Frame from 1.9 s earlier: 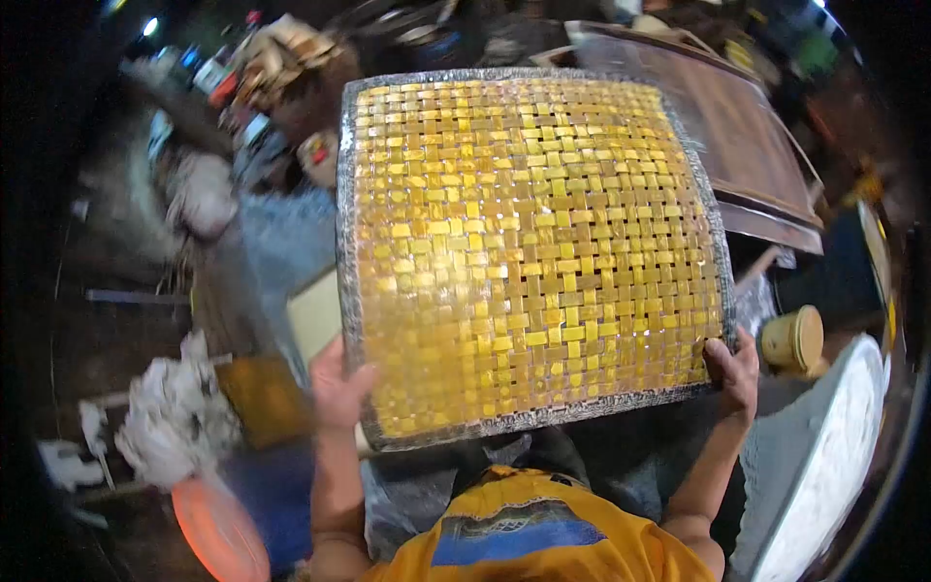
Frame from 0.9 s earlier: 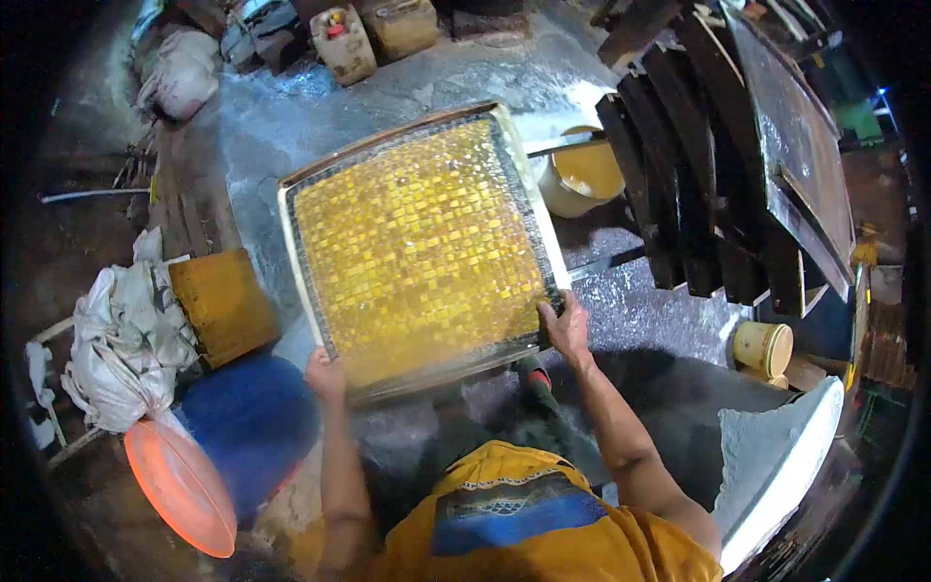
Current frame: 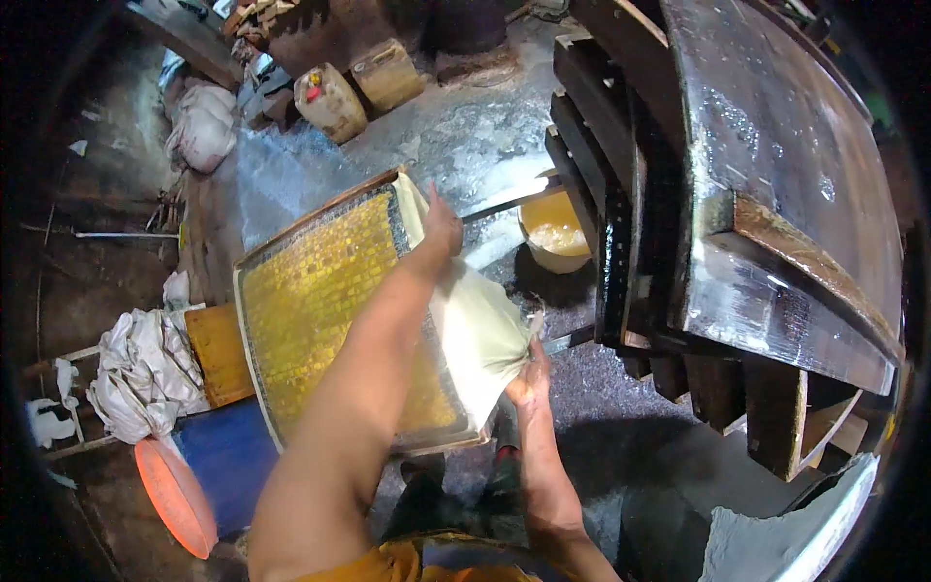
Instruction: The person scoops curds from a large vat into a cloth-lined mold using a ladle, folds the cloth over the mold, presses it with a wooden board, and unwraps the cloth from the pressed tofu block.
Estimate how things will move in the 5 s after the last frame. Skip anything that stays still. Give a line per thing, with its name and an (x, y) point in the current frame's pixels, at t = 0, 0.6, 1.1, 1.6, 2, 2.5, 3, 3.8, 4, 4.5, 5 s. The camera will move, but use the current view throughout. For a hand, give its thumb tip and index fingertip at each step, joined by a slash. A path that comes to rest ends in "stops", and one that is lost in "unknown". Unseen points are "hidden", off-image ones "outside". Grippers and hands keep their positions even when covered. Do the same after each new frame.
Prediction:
cream lining cloth: (473, 327) (402, 327) (336, 362) (316, 386) (263, 384) (337, 352) (357, 345) (383, 306) stops
wooden pressing board: (786, 189) (786, 189) (786, 189) (786, 189) (786, 189) (786, 189) (786, 189) (786, 189) (786, 189) (808, 142) (664, 307)
left hand: (443, 243)/(434, 223) (348, 258)/(345, 246) (310, 423)/(333, 418) (322, 398)/(332, 387) (314, 417)/(314, 403) (376, 409)/(344, 382) (300, 319)/(283, 302) (409, 260)/(386, 233) (532, 113)/(538, 107) (653, 61)/(665, 78) (348, 348)/(360, 322)
right hand: (529, 337)/(510, 325) (394, 438)/(400, 420) (352, 409)/(344, 387) (290, 309)/(280, 294) (269, 304)/(262, 298) (616, 410)/(622, 412) (600, 530)/(604, 531) (558, 516)/(558, 516) (568, 501)/(567, 503) (585, 483)/(580, 485) (833, 463)/(807, 447)

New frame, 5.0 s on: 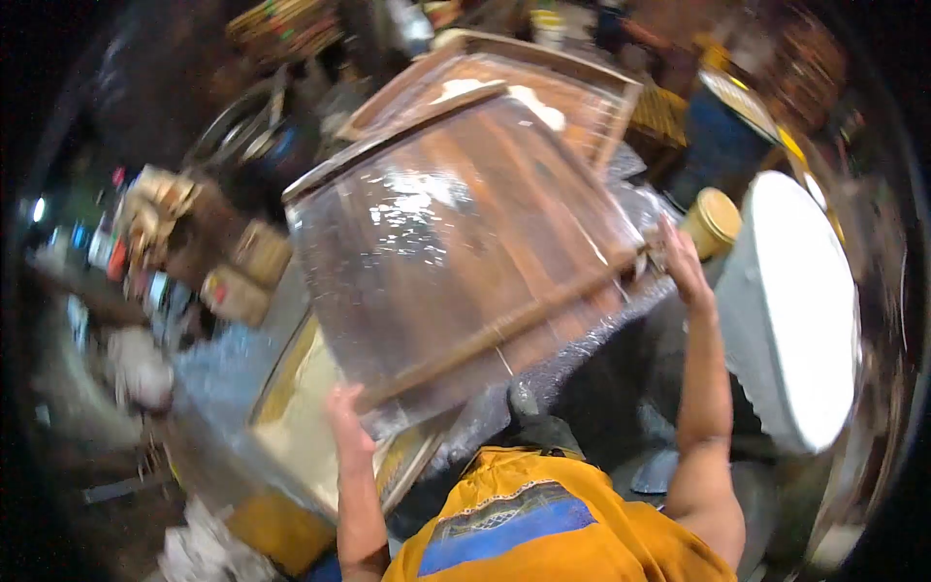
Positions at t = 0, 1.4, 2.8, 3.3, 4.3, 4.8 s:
wooden pressing board: (465, 255) (362, 421) (354, 388) stops
wooden mold with grid bottom: (516, 102) (516, 102) (516, 102) (512, 129) (494, 239) (382, 374)
left hand: (354, 390)/(353, 379) (358, 515)/(366, 516) (385, 450)/(365, 434) (434, 183)/(405, 188) (355, 293)/(352, 279) (340, 466)/(324, 446)
right hand: (665, 218)/(650, 234) (460, 361)/(465, 358) (642, 347)/(645, 340) (632, 83)/(622, 93) (642, 194)/(629, 194) (592, 262)/(577, 259)

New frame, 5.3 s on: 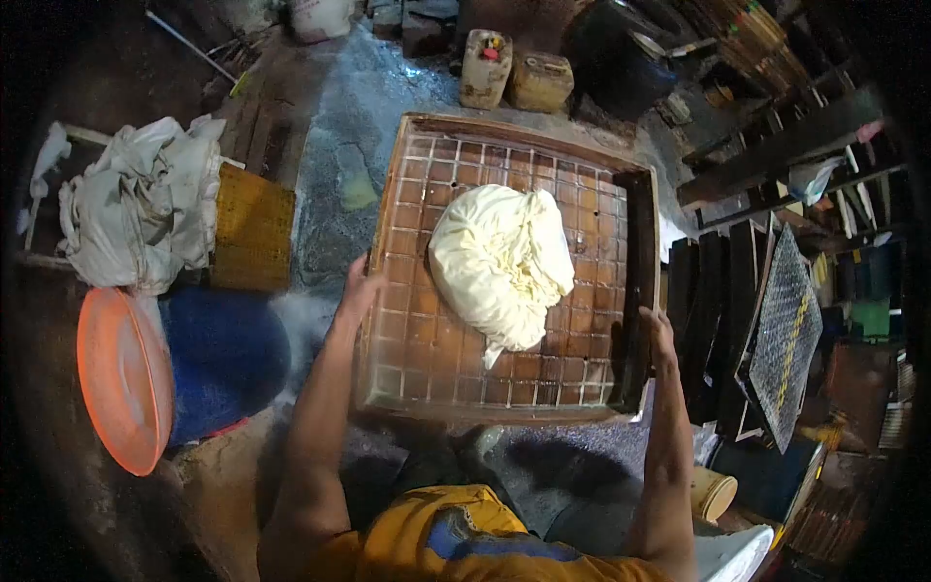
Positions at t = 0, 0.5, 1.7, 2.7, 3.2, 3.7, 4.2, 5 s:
wooden mold with grid bottom: (509, 276) (518, 282) (508, 346) (503, 294) (522, 295) (538, 298) (520, 300) (533, 296)
left hand: (383, 276)/(388, 258) (369, 288)/(342, 278) (357, 358)/(362, 353) (393, 276)/(404, 275) (423, 250)/(418, 251) (421, 318)/(417, 300) (421, 319)/(409, 293) (404, 358)/(390, 335)
right hand: (644, 310)/(642, 310) (644, 331)/(647, 320) (624, 387)/(614, 383) (642, 299)/(669, 269) (662, 257)/(674, 228) (698, 296)/(673, 300) unknown

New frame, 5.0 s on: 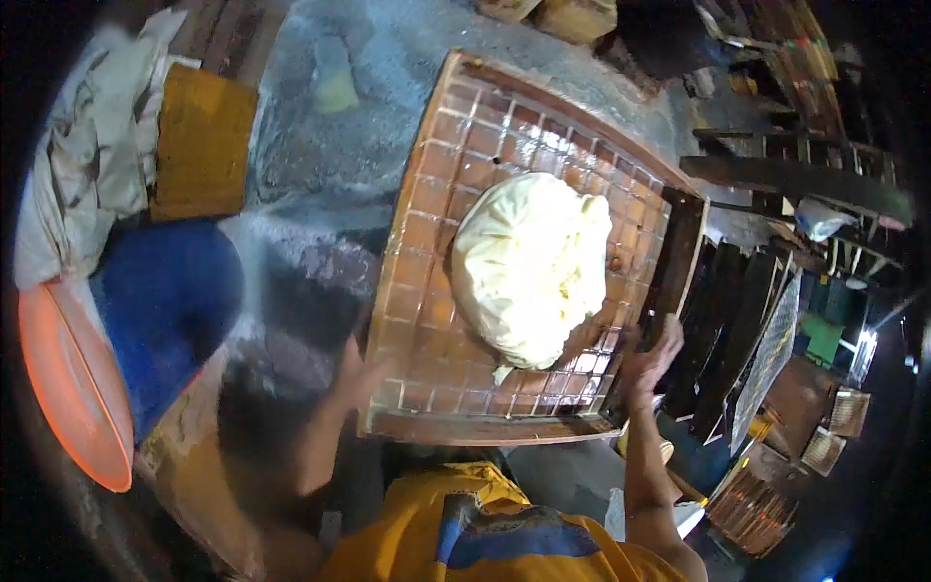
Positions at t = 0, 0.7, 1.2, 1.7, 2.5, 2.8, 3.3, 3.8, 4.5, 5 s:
wooden mold with grid bottom: (531, 262) (667, 552) stops
bunched cream cloth: (531, 269) (807, 427) outside (664, 576) (648, 529) (657, 526) (648, 527) (654, 535) (609, 465) (650, 501)
left hand: (395, 360)/(373, 318) (589, 303)/(594, 219) (782, 504)/(797, 494) outside (641, 529)/(649, 500) (657, 514)/(662, 496) (681, 531)/(660, 521) (705, 550)/(699, 549) (630, 487)/(639, 479) (677, 515)/(669, 493)
right hand: (636, 328)/(664, 311) (818, 443)/(846, 433) outside (647, 537)/(652, 548) (655, 553)/(682, 557) (645, 568)/(660, 547) (649, 546)/(664, 527) (641, 542)/(658, 510) (613, 455)/(612, 450) (646, 527)/(658, 515)

